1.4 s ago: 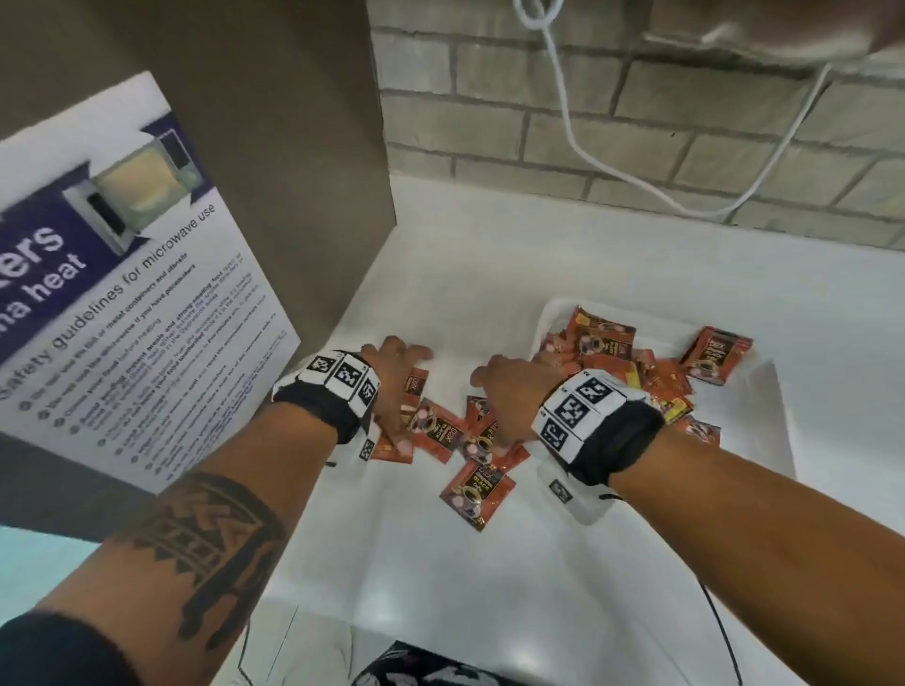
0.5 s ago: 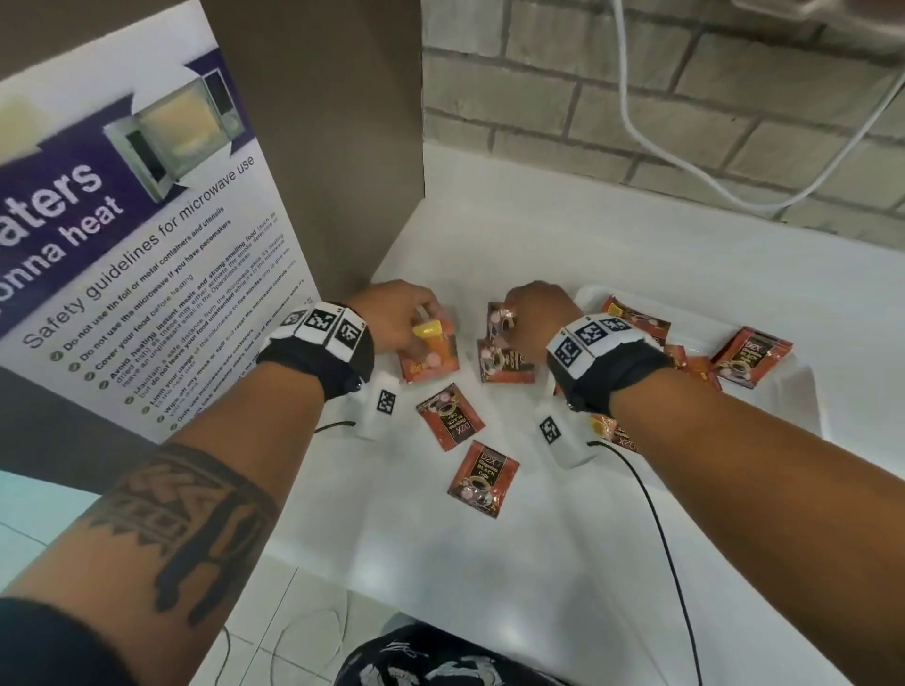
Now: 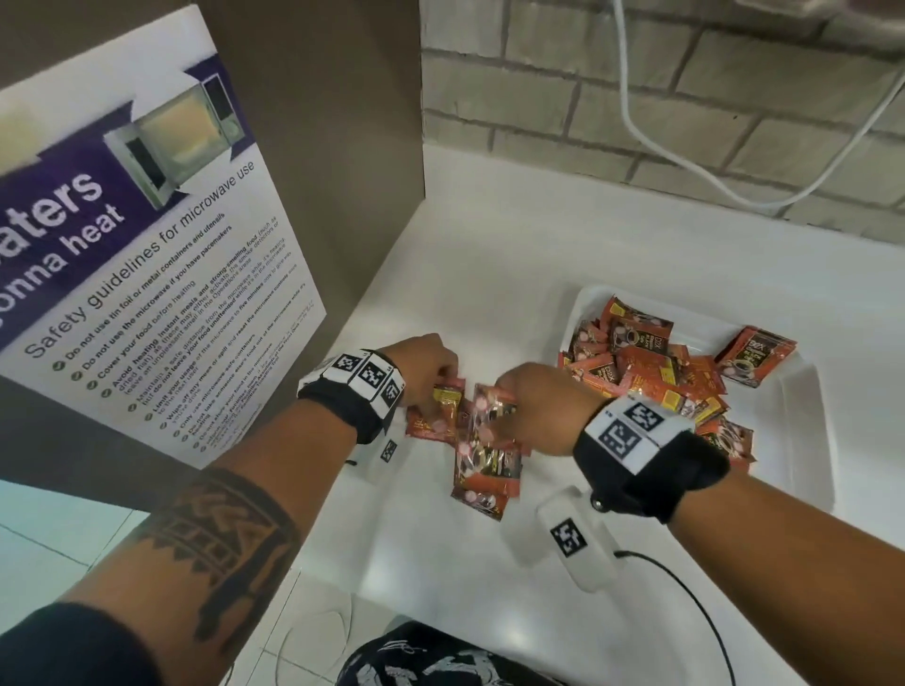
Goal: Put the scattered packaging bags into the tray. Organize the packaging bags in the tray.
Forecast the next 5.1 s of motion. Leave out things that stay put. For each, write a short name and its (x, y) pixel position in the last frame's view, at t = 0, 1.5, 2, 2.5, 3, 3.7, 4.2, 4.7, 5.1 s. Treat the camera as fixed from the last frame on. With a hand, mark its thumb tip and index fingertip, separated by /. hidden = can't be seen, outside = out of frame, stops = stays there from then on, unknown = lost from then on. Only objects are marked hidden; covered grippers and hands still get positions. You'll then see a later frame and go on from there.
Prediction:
white plastic tray: (693, 396) (693, 396) (664, 385) (556, 361) (552, 369) (560, 369) (552, 372) stops
orange sachets with yellow label: (438, 409) (623, 341) hidden hidden hidden hidden hidden hidden hidden
pair of orange coffee sachets: (491, 438) (660, 372) hidden hidden hidden hidden hidden hidden hidden
left hand: (439, 430)/(447, 384) (653, 383)/(617, 299) (608, 367)/(573, 300) (505, 348)/(473, 282) (496, 326)/(475, 286) (504, 304)/(485, 289) (589, 349)/(600, 333) (585, 389)/(597, 374) (575, 385)/(589, 369)
right hand: (484, 428)/(509, 420) (674, 377)/(688, 353) (742, 389)/(796, 378) (631, 355)/(667, 343) (659, 367)/(683, 362) (645, 374)/(671, 365) (618, 353)/(624, 357) (614, 420)/(622, 400) (600, 426)/(618, 399)

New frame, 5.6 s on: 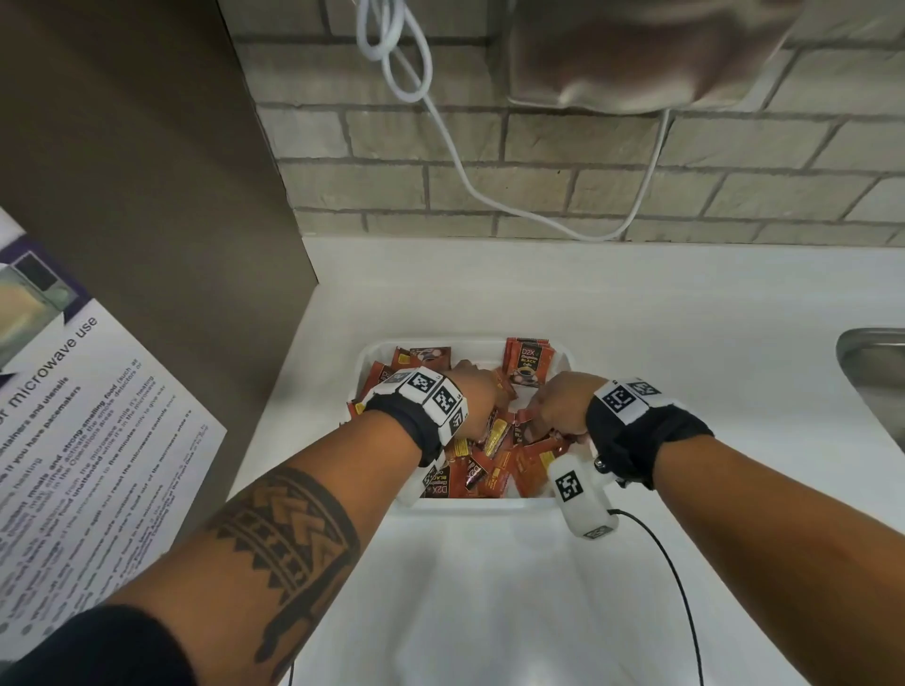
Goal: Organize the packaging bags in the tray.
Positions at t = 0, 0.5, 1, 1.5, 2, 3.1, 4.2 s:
small stack of orange sachets: (536, 453) (555, 419) (558, 421) (564, 421) (568, 420) (571, 425) (517, 350)
left hand: (481, 425)/(508, 404) (504, 420)/(500, 418) (510, 425)/(499, 402) (511, 409)/(514, 377) (513, 410)/(525, 382) (526, 408)/(532, 389) (515, 353)/(518, 315)
right hand: (525, 435)/(542, 426) (552, 398)/(562, 392) (556, 399)/(568, 396) (559, 398)/(571, 394) (561, 396)/(572, 394) (568, 401)/(579, 398) (525, 352)/(529, 340)

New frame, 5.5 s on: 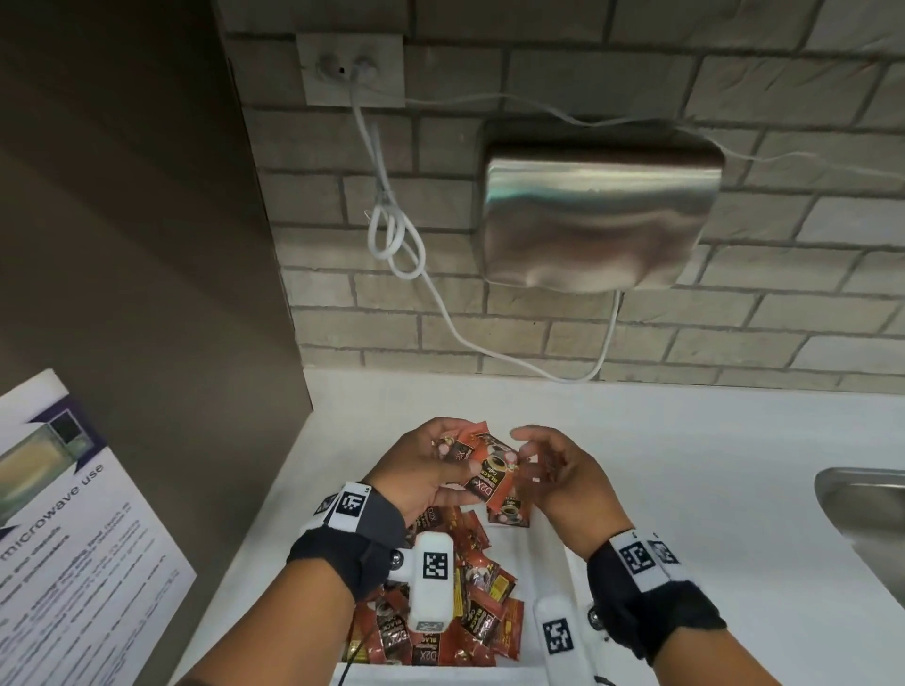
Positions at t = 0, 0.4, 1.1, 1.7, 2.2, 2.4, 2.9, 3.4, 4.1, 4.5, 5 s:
small stack of orange sachets: (482, 460) (491, 482) (499, 471) (502, 463) (525, 442) (531, 454) (492, 471) (514, 443) (504, 444) (517, 496) (512, 496)
left hand: (480, 468)/(479, 431) (491, 485)/(485, 438) (487, 458)/(479, 431) (482, 460)/(479, 437) (509, 438)/(485, 452) (527, 466)/(493, 429) (492, 500)/(520, 443) (539, 442)/(547, 423) (531, 468)/(521, 430) (483, 526)/(486, 514) (519, 564)/(514, 557)
right hand: (517, 483)/(510, 442) (512, 456)/(505, 451) (521, 496)/(509, 463) (497, 455)/(497, 439) (507, 431)/(502, 419) (521, 446)/(509, 416) (482, 461)/(476, 459) (527, 450)/(529, 435) (514, 428)/(516, 426) (529, 473)/(527, 475) (525, 494)/(514, 501)

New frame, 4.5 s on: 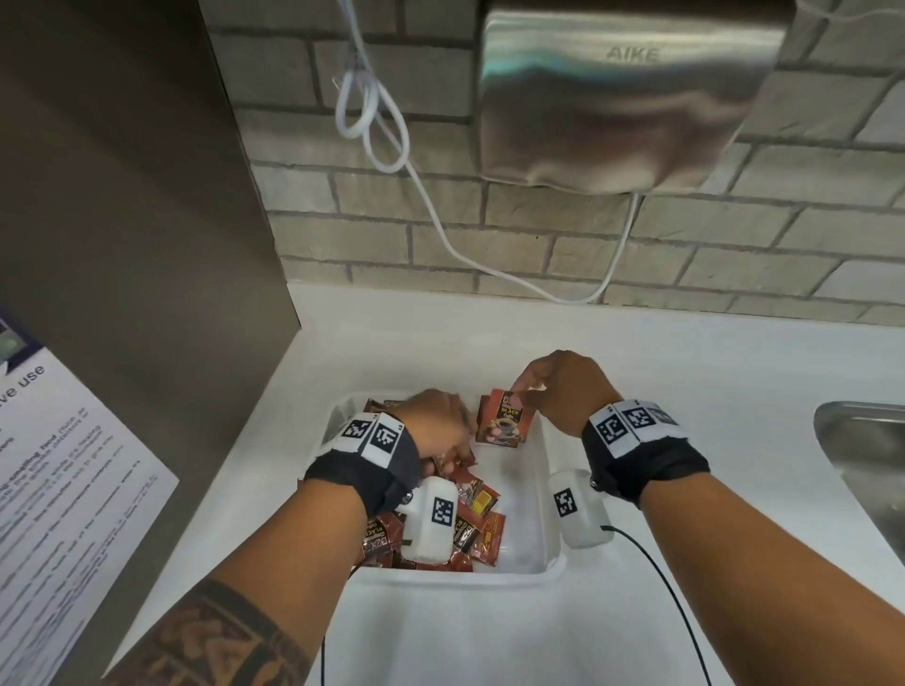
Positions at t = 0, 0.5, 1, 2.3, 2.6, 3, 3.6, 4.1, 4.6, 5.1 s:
left hand: (467, 444)/(472, 432) (502, 481)/(499, 474) (503, 476)/(500, 477) (486, 465)/(487, 470) (498, 480)/(492, 485) (500, 477)/(493, 480) (507, 456)/(500, 452) (480, 453)/(458, 462) (517, 476)/(509, 490) (517, 475)/(508, 488)
right hand: (518, 394)/(516, 396) (514, 416)/(501, 421) (521, 414)/(510, 404) (522, 409)/(516, 414) (522, 416)/(516, 421) (517, 417)/(517, 410) (510, 407)/(512, 406) (534, 388)/(530, 392) (526, 422)/(521, 422) (527, 417)/(520, 410)

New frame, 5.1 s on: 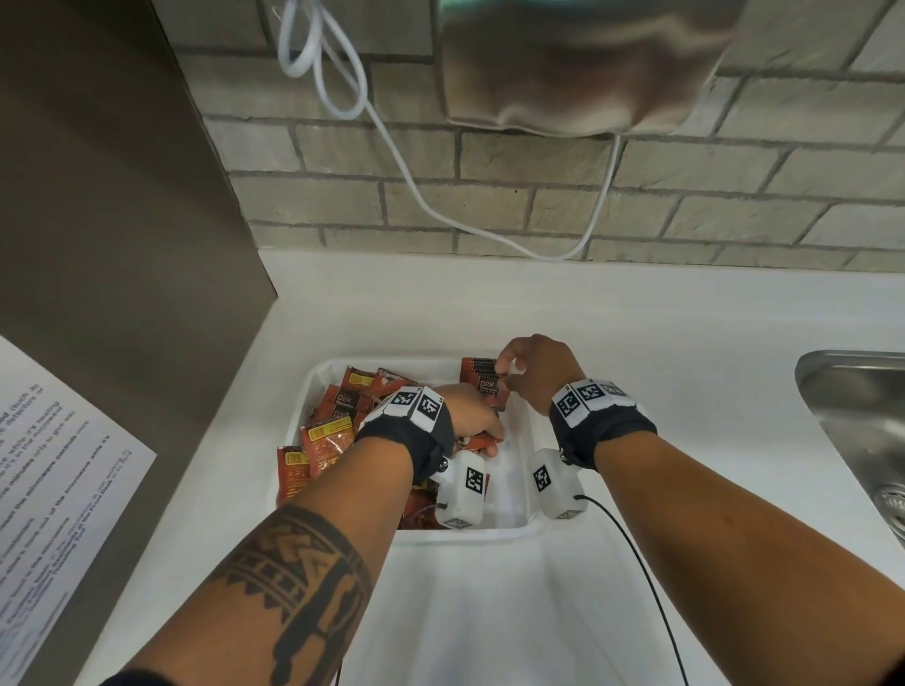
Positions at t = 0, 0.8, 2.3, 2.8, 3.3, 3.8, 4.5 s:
left hand: (499, 434)/(490, 447) (493, 434)/(493, 440) (471, 400)/(433, 406) (484, 424)/(481, 425) (486, 426)/(482, 424) (457, 411)/(459, 412) (422, 431)/(443, 416)
right hand: (508, 377)/(501, 371) (513, 383)/(505, 377) (509, 349)/(502, 359) (502, 387)/(493, 384) (502, 388)/(503, 376) (501, 379)/(505, 385) (445, 433)/(457, 441)

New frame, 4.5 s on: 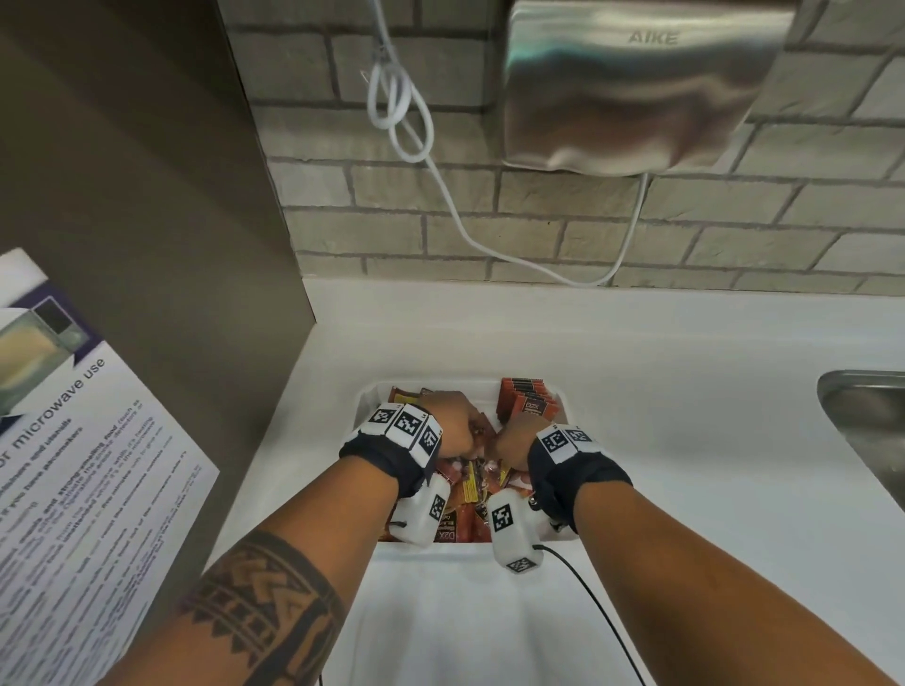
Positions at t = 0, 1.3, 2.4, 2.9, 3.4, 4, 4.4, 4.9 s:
handful of orange sachets: (482, 443) (484, 434) (476, 413) (471, 400) (478, 375) (472, 360) (451, 364) (460, 356)
left hand: (471, 448)/(489, 433) (448, 470)/(445, 441) (441, 406)/(443, 402) (442, 378)/(456, 379) (475, 354)/(471, 355) (482, 367)/(488, 355) (452, 356)/(459, 353) (466, 353)/(464, 343)
right hand: (491, 450)/(501, 458) (509, 433)/(505, 415) (497, 413)/(501, 400) (474, 396)/(479, 380) (487, 377)/(486, 362) (473, 388)/(498, 353) (482, 383)/(487, 372) (511, 354)/(514, 355)

